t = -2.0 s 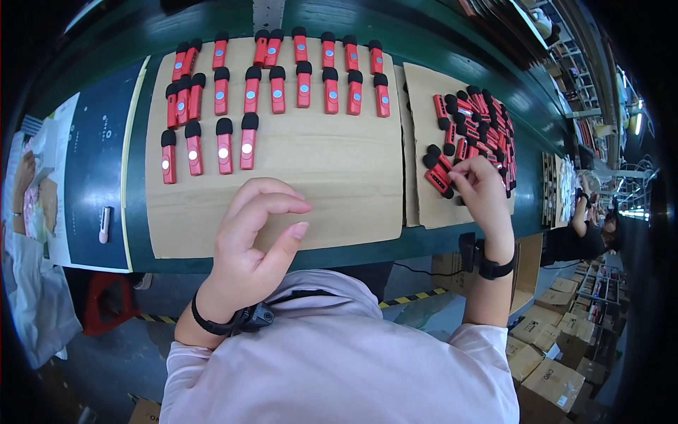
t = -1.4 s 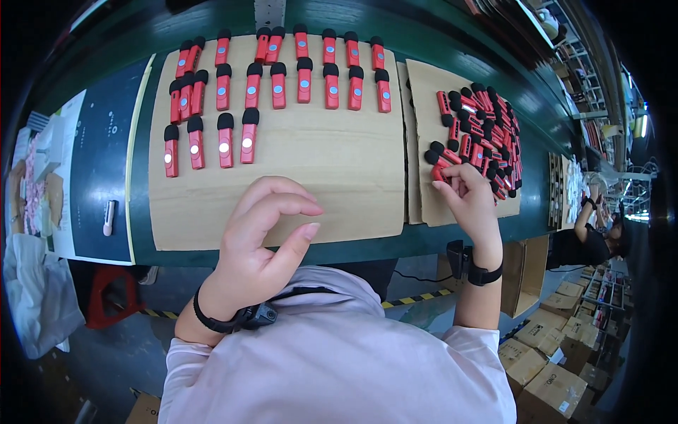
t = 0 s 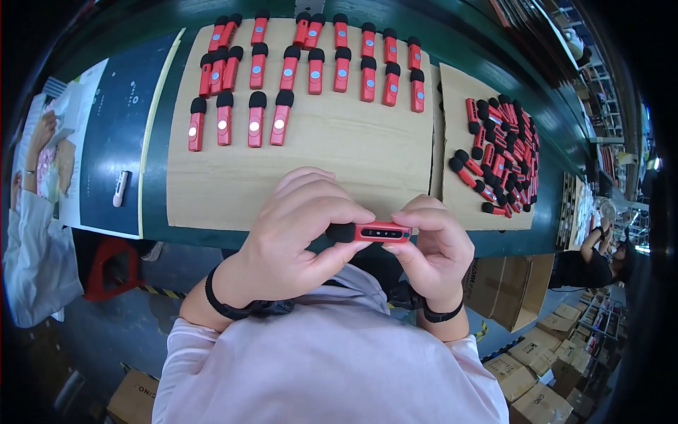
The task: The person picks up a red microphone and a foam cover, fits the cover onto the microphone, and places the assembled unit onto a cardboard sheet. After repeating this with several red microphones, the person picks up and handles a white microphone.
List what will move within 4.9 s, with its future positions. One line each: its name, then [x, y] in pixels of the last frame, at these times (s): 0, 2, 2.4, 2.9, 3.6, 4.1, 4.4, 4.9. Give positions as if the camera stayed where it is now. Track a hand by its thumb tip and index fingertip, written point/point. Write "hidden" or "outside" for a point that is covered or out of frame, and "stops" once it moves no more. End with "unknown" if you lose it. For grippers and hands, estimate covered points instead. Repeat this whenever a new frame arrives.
red microphone with black foam cover: [370, 232] [358, 255] [355, 250] [349, 244] [334, 132] [315, 118] [321, 120] [321, 120]
left hand: [355, 242]/[366, 217] [355, 248]/[351, 231] [349, 240]/[347, 230] [347, 248]/[339, 222] [301, 198]/[294, 174] [306, 207]/[305, 190] [315, 210]/[314, 194] [326, 213]/[326, 198]
right hand: [381, 248]/[395, 218] [365, 245]/[349, 253] [375, 247]/[347, 244] [383, 243]/[345, 227] [361, 163]/[366, 147] [330, 153]/[333, 139] [374, 163]/[376, 142] [468, 177]/[476, 169]

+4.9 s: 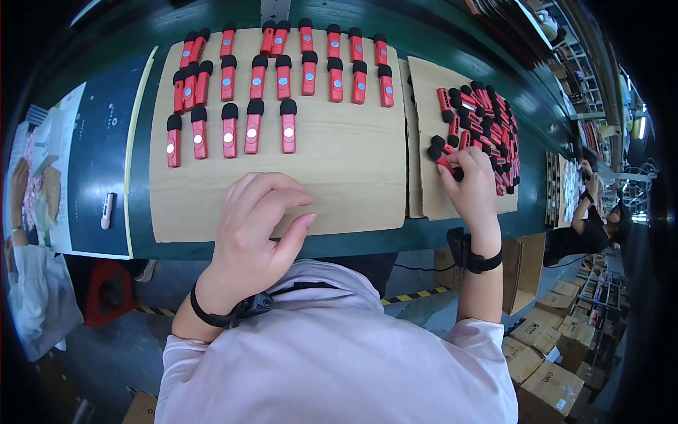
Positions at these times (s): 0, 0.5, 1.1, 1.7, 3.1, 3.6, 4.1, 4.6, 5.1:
red microphone with black foam cover: [442, 160] [359, 229] [351, 237] [340, 215] [317, 113] stops
red microphone with black foam cover: [446, 147] [446, 147] [446, 147] [446, 147] [447, 156] [347, 222] [356, 230] [339, 245] [333, 229]
left hand: [304, 218]/[302, 203] [342, 245]/[344, 208] [343, 252]/[344, 221] [330, 230]/[325, 203] [310, 218]/[307, 204] [322, 237]/[327, 206] [339, 248]/[335, 215] [332, 256]/[334, 228] [339, 245]/[339, 218]
right hand: [447, 168]/[454, 159] [370, 236]/[378, 215] [365, 245]/[375, 217] [353, 228]/[354, 202] [449, 163]/[455, 150] [346, 234]/[350, 212] [367, 239]/[378, 213] [356, 253]/[367, 223] [352, 239]/[361, 214]

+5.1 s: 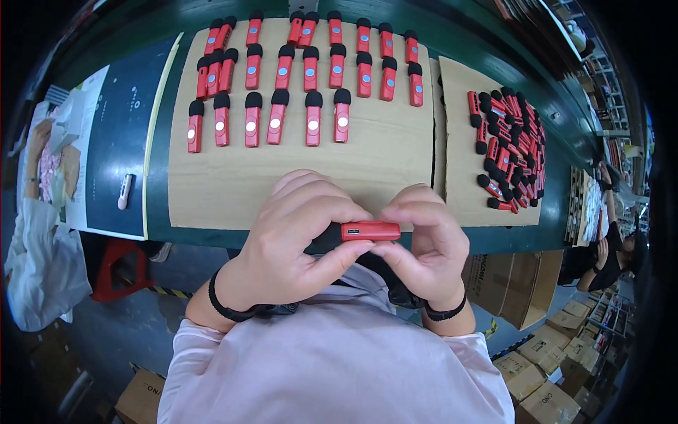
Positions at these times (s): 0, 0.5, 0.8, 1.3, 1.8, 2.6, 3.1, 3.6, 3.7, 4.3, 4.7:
red microphone with black foam cover: [360, 231] [375, 216] [365, 202] [385, 165] [372, 137] [383, 125] stops
white microphone: hidden [551, 87] [551, 87] [551, 87] [551, 87] [551, 87] [551, 87] [551, 87] [551, 87] [552, 83] [553, 204]
left hand: [363, 248]/[364, 220] [359, 222]/[357, 204] [351, 215]/[340, 191] [332, 223]/[321, 187] [328, 217]/[329, 190] [315, 199]/[317, 174] [350, 193]/[358, 171] [327, 163]/[330, 150] [318, 171]/[319, 158] [351, 183]/[345, 172] [403, 240]/[407, 230]
right hand: [377, 242]/[387, 216] [369, 224]/[375, 195] [366, 220]/[368, 185] [398, 188]/[394, 161] [377, 165]/[378, 151] [395, 164]/[397, 141] [522, 146]/[527, 135] [534, 101]/[533, 84] [526, 95]/[524, 79] [547, 88]/[542, 83] [534, 210]/[502, 175]

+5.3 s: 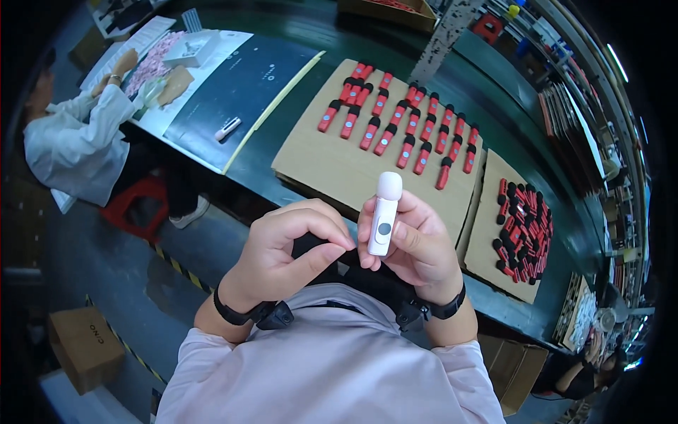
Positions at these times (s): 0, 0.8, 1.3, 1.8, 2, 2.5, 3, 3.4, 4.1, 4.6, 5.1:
white microphone: [385, 214] [376, 197] [354, 205] [372, 219] [377, 219] [380, 219] [409, 206] [421, 224] [426, 238] [427, 243] [394, 231]
white microphone: [228, 129] [235, 131] [330, 209] [359, 225] [362, 226] [365, 229] [371, 228] [376, 229] [373, 233] [375, 231] [339, 210]
left hand: [338, 247]/[342, 246] [224, 141]/[220, 130] [308, 180]/[316, 184] [355, 193]/[360, 201] [360, 194]/[363, 202] [364, 195]/[368, 204] [362, 204]/[370, 204] [362, 219]/[367, 199] [366, 239]/[368, 214] [361, 237]/[363, 205] [358, 224]/[355, 192]
right hand: [401, 223]/[367, 202] [393, 209]/[368, 192] [372, 220]/[352, 200] [389, 238]/[368, 221] [389, 240]/[371, 223] [390, 244]/[375, 225] [408, 227]/[392, 206] [405, 237]/[394, 219] [390, 242]/[398, 216] [389, 239]/[400, 221] [388, 241]/[392, 216]

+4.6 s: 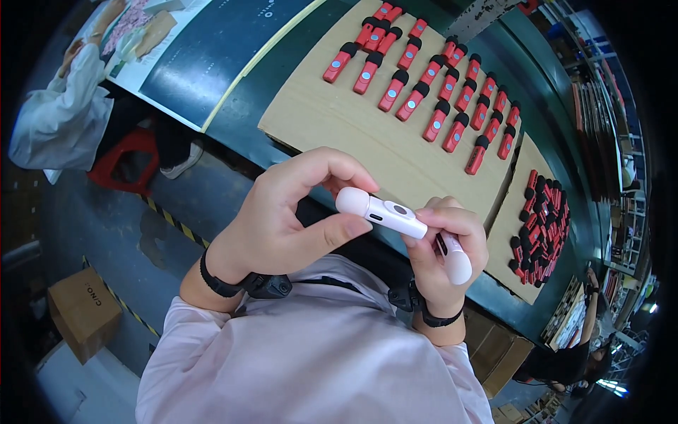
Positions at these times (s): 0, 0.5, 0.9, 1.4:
white microphone: [451, 254] [408, 224] [393, 223] [391, 222]
white microphone: [381, 213] [334, 185] [332, 204] [322, 208]
left hand: [362, 231]/[368, 185] [358, 222]/[358, 168] [372, 232]/[372, 194] [363, 235]/[364, 204]
right hand: [398, 229]/[418, 211] [396, 229]/[406, 200] [388, 234]/[390, 199] [389, 232]/[405, 205]

